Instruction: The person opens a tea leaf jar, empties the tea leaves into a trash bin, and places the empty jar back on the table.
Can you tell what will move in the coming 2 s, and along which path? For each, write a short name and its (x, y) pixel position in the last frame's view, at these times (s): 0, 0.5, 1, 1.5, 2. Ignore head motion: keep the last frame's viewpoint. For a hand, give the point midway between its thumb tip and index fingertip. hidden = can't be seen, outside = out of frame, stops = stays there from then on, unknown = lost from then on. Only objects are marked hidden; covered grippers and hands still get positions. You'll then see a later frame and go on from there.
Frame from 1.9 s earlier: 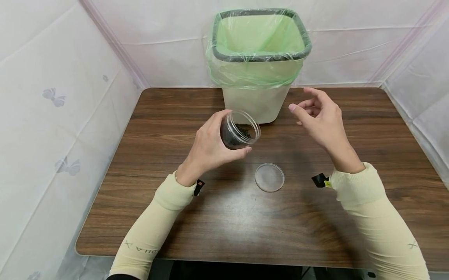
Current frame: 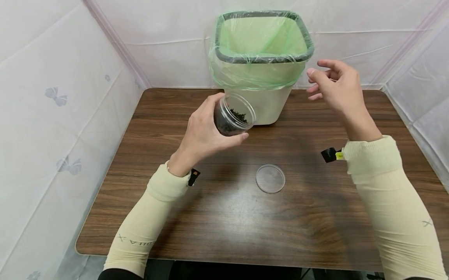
clear plastic tea jar: (234, 115) (233, 112) (234, 109) (232, 104) (226, 93)
left hand: (231, 115) (230, 112) (233, 110) (230, 104) (225, 92)
right hand: (308, 66) (307, 59) (305, 50) (305, 45) (303, 43)

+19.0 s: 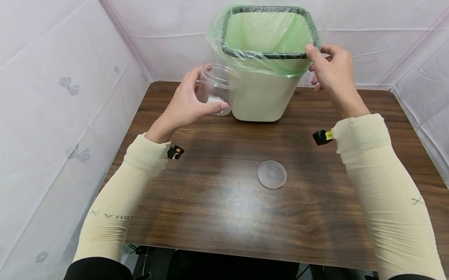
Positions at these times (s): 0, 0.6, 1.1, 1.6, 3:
clear plastic tea jar: (217, 89) (222, 103) (225, 114) (230, 123) (233, 141)
left hand: (213, 84) (217, 100) (219, 110) (224, 121) (226, 141)
right hand: (305, 47) (308, 50) (309, 54) (309, 59) (307, 75)

